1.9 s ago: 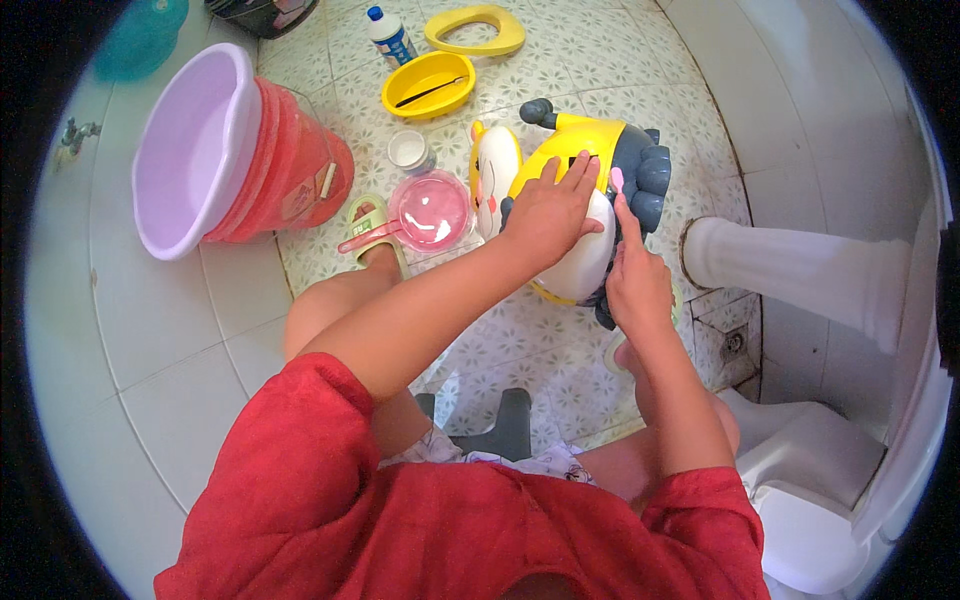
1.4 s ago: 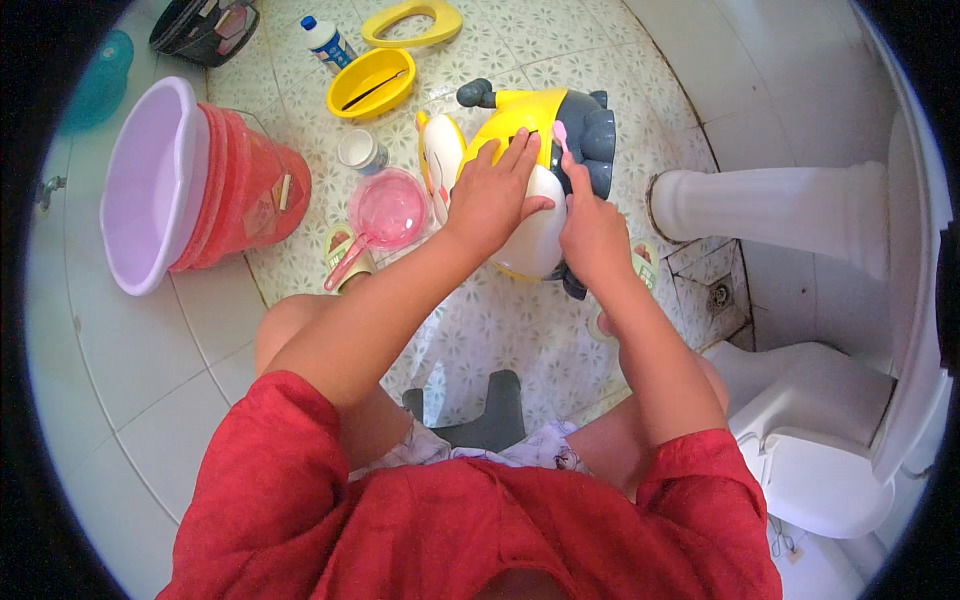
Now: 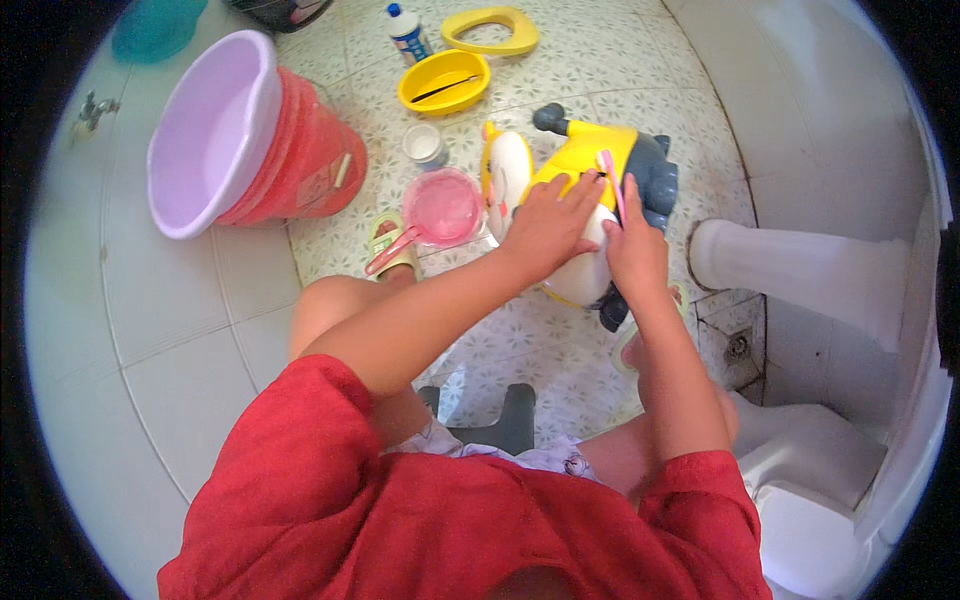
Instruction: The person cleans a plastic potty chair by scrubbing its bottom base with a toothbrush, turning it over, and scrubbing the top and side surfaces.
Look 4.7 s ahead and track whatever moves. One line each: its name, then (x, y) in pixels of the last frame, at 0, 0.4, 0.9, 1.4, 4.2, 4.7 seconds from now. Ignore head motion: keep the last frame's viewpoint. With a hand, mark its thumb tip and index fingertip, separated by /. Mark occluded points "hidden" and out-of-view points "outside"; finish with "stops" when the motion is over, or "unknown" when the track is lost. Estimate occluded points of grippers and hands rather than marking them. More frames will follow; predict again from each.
pink toothbrush: (615, 183) (624, 194) (622, 185) (627, 173) hidden (581, 221)
left hand: (590, 240)/(600, 178) (585, 229)/(601, 165) (589, 230)/(600, 165) (586, 220)/(595, 158) (605, 192)/(606, 153) (603, 165)/(582, 186)
right hand: (606, 222)/(634, 175) (633, 252)/(633, 204) (620, 222)/(634, 177) (636, 226)/(637, 178) (846, 81)/(822, 54) (598, 235)/(603, 211)

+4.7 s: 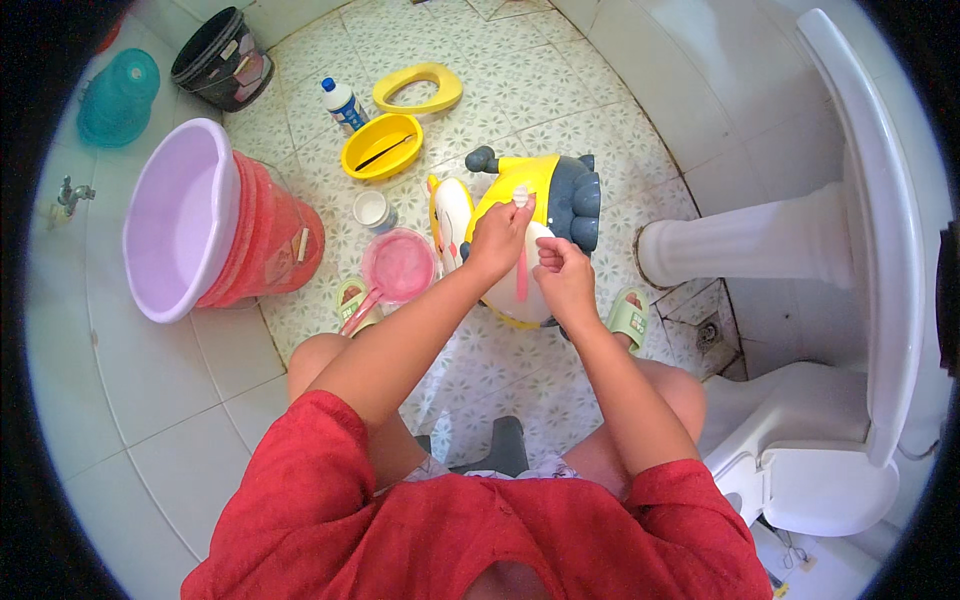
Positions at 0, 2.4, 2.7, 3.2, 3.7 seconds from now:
pink toothbrush: (522, 252) (559, 255) (549, 249) (544, 243) (543, 259)
left hand: (531, 198)/(518, 220) (564, 200)/(541, 226) (555, 212)/(544, 237) (545, 194)/(530, 214) (535, 215)/(536, 208)
right hand: (540, 261)/(540, 239) (910, 266)/(916, 247) (893, 271)/(898, 252) (891, 304)/(896, 289) (836, 371)/(842, 359)

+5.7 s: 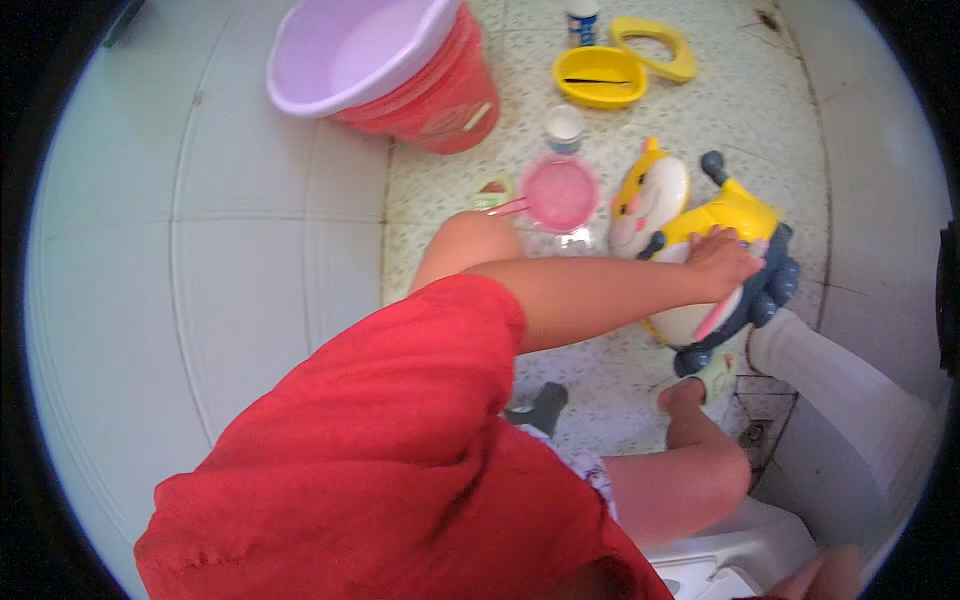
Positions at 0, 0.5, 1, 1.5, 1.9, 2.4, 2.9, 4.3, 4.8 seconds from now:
yellow and grey tiger potty chair: (702, 258) (712, 253) (710, 260) (694, 240) (691, 234) (691, 231) (688, 229) (689, 228) (681, 240)
pink toothbrush: (725, 304) (736, 252) (766, 286) (731, 262) (732, 244) (730, 251) (730, 255) (634, 134) (723, 252)
left hand: (754, 267)/(740, 272) (751, 246)/(724, 262) (718, 268)/(731, 223) (700, 286)/(720, 212) (696, 274)/(713, 204) (677, 207)/(680, 186) (585, 218)/(590, 204) (606, 179)/(608, 161) (673, 209)/(672, 179)

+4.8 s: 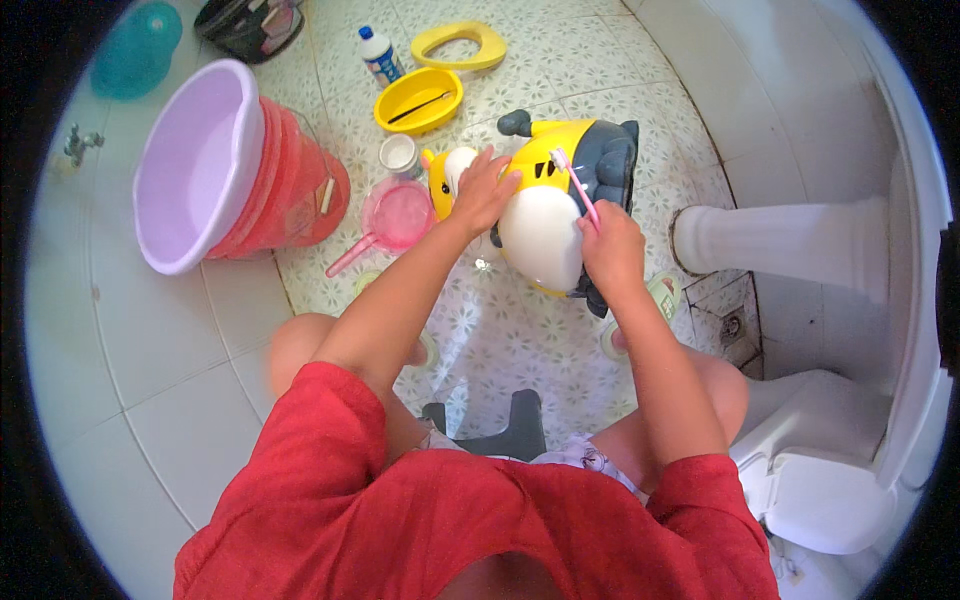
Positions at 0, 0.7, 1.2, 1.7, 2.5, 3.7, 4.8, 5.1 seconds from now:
pink toothbrush: (579, 189) (587, 235) (590, 201) (569, 206) (564, 205) (563, 204) (573, 216) (574, 187)
left hand: (518, 180)/(506, 154) (572, 228)/(571, 159) (562, 219)/(557, 171) (558, 228)/(548, 162) (562, 219)/(544, 159) (555, 216)/(542, 155) (553, 216)/(539, 154) unknown
right hand: (577, 221)/(588, 221) (596, 285)/(602, 233) (607, 256)/(596, 209) (600, 263)/(584, 210) (591, 266)/(574, 213) (578, 273)/(574, 205) (590, 291)/(583, 217) (591, 257)/(584, 192)

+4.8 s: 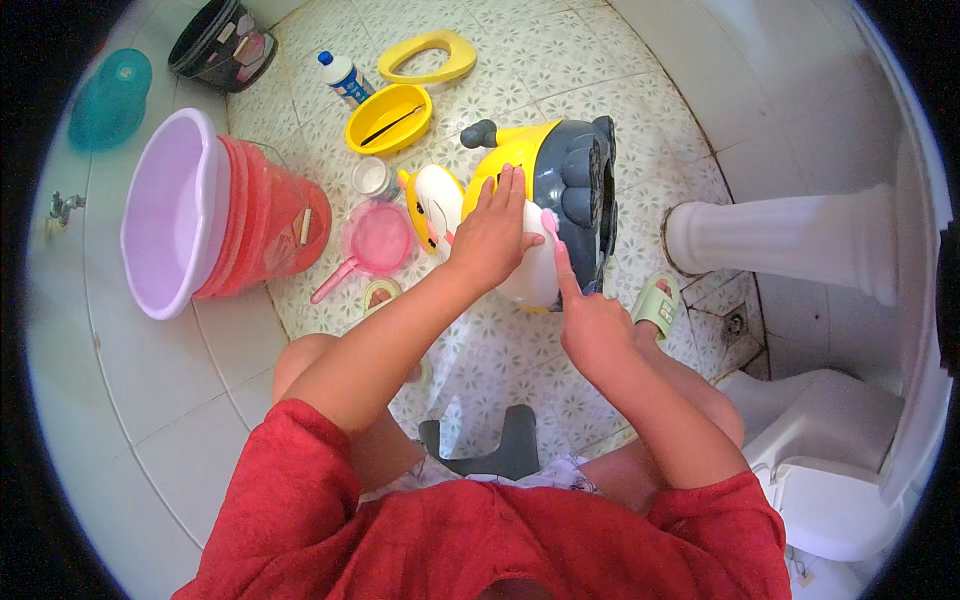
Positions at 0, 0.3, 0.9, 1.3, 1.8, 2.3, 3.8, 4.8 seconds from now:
pink toothbrush: (555, 235) (554, 205) (553, 219) (558, 222) (566, 205) (553, 234) (559, 218) (573, 189)
right hand: (575, 316)/(566, 237) (576, 279)/(565, 210) (569, 290)/(566, 222) (566, 294)/(569, 220) (568, 283)/(574, 214) (555, 297)/(564, 226) (555, 289)/(572, 219) (567, 270)/(583, 196)

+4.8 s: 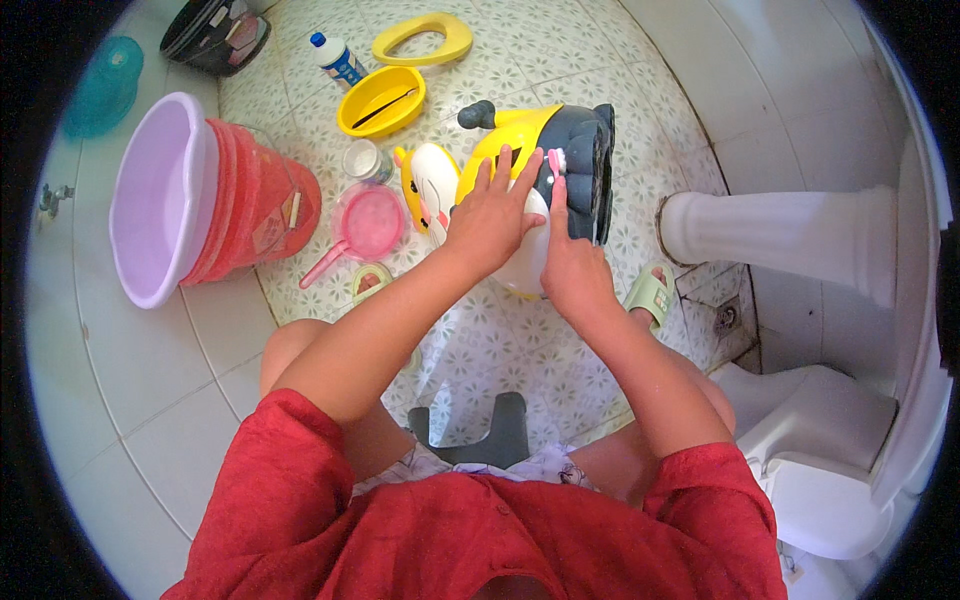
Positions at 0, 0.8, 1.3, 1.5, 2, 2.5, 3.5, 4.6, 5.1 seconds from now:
yellow and grey tiger potty chair: (513, 192) (521, 201) (531, 207) (540, 212) (539, 220) (531, 216) (525, 204) stops
pink toothbrush: (557, 174) (576, 193) (577, 187) (573, 195) (590, 209) (606, 203) (586, 189) stops
left hand: (535, 214)/(536, 151) (536, 211)/(530, 166) (490, 190)/(496, 148) (564, 165)/(591, 131) (561, 171)/(572, 134) (548, 240)/(530, 160) (539, 212)/(525, 151) (536, 219)/(539, 182) (538, 221)/(540, 179)
right hand: (550, 256)/(567, 182) (579, 266)/(581, 193) (609, 254)/(586, 193) (604, 258)/(585, 196) (624, 242)/(607, 214) (627, 245)/(621, 224) (613, 224)/(609, 209) (604, 218)/(605, 217) (605, 218)/(605, 215)

